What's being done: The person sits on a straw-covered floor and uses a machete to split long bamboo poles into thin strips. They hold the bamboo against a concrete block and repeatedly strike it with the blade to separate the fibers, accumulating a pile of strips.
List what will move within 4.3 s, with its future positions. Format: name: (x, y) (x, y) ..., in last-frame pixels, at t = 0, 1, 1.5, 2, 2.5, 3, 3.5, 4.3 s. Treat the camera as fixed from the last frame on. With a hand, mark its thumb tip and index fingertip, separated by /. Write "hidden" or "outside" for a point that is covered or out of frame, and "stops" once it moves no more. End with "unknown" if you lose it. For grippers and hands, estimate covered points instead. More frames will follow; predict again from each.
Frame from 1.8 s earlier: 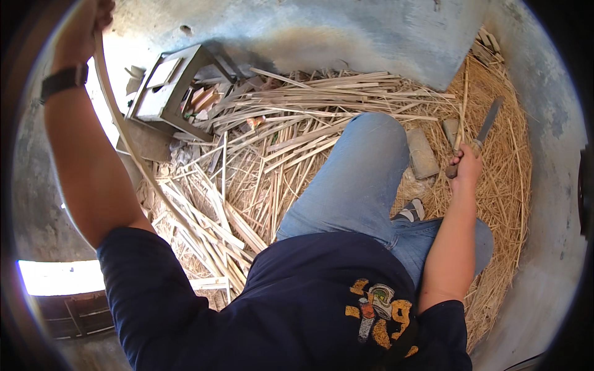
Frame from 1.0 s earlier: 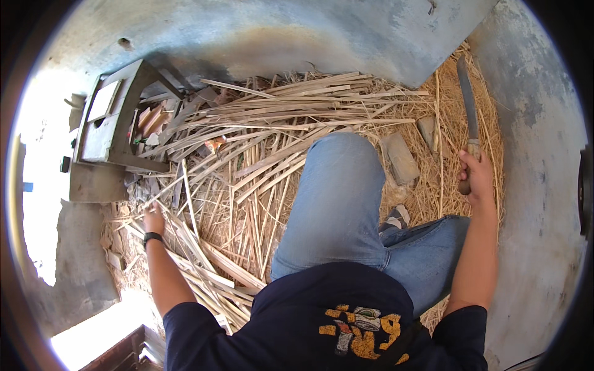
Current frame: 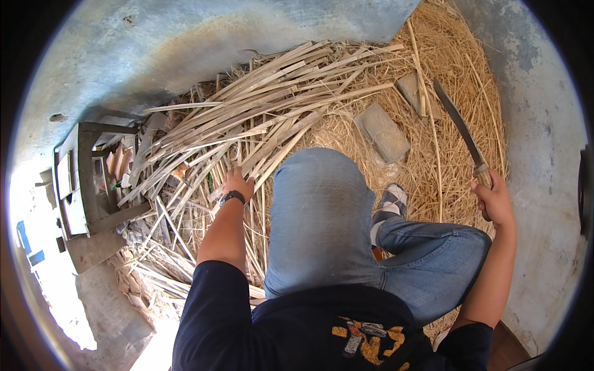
machete: (469, 144) (445, 187) (437, 199) (438, 197) (472, 222) (498, 243) (509, 236) (532, 139)
long pale bamboo strip: (437, 156) (437, 156) (437, 156) (437, 156) (452, 184) (486, 181) (455, 150) (455, 150)
left hand: (251, 179)/(238, 167) (211, 222)/(213, 222) (208, 206)/(207, 201) (211, 208)/(211, 209) (212, 221)/(214, 225) (214, 216)/(215, 220) (221, 213)/(221, 216) (236, 188)/(222, 179)
right hand: (474, 186)/(476, 175) (440, 222)/(446, 219) (430, 226)/(434, 226) (432, 228)/(432, 230) (458, 243)/(464, 239) (478, 259)/(481, 259) (489, 254)/(493, 250) (515, 178)/(517, 167)

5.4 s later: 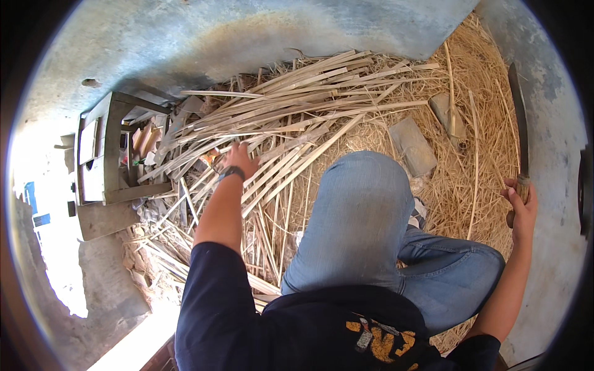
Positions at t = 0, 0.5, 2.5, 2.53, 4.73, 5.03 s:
machete: (523, 147) (515, 144) (494, 138) (494, 138) (514, 153) (544, 145)
flat tan bamboo strip: hidden hidden (238, 113) (237, 110) (497, 77) (522, 93)
left hand: (257, 160)/(244, 143) (291, 131)/(278, 117) (172, 136)/(144, 123) (170, 136)/(141, 121) unknown
right hand: (513, 190)/(516, 177) (509, 187)/(511, 176) (497, 183)/(498, 170) (496, 184)/(498, 170) (505, 189)/(507, 181) (527, 174)/(525, 160)

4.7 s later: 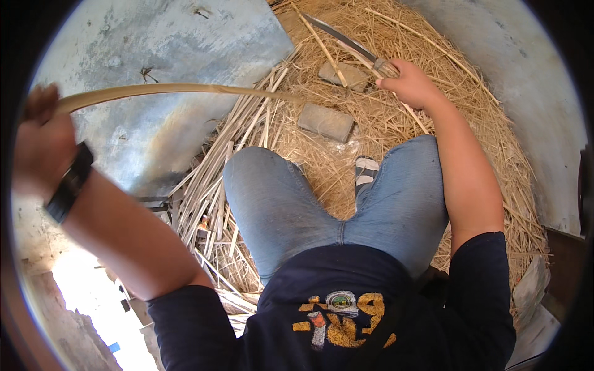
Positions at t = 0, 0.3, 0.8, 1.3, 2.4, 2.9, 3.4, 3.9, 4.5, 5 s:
machete: (357, 50) (324, 19) (295, 52) (269, 59) (268, 96) (338, 41) (312, 44) (272, 92) (249, 88) (257, 88)
flat tan bamboo strip: (181, 88) (206, 62) (215, 55) (225, 43) (221, 67) (202, 77) (200, 69) (198, 60) (197, 66) (193, 66)
right hand: (379, 82)/(384, 74) (328, 57)/(338, 47) (302, 95)/(308, 91) (278, 115)/(290, 110) (278, 135)/(291, 129) (325, 61)/(329, 67) (307, 76)/(315, 79) (281, 134)/(291, 123) (279, 140)/(285, 126) (280, 136)/(283, 127)

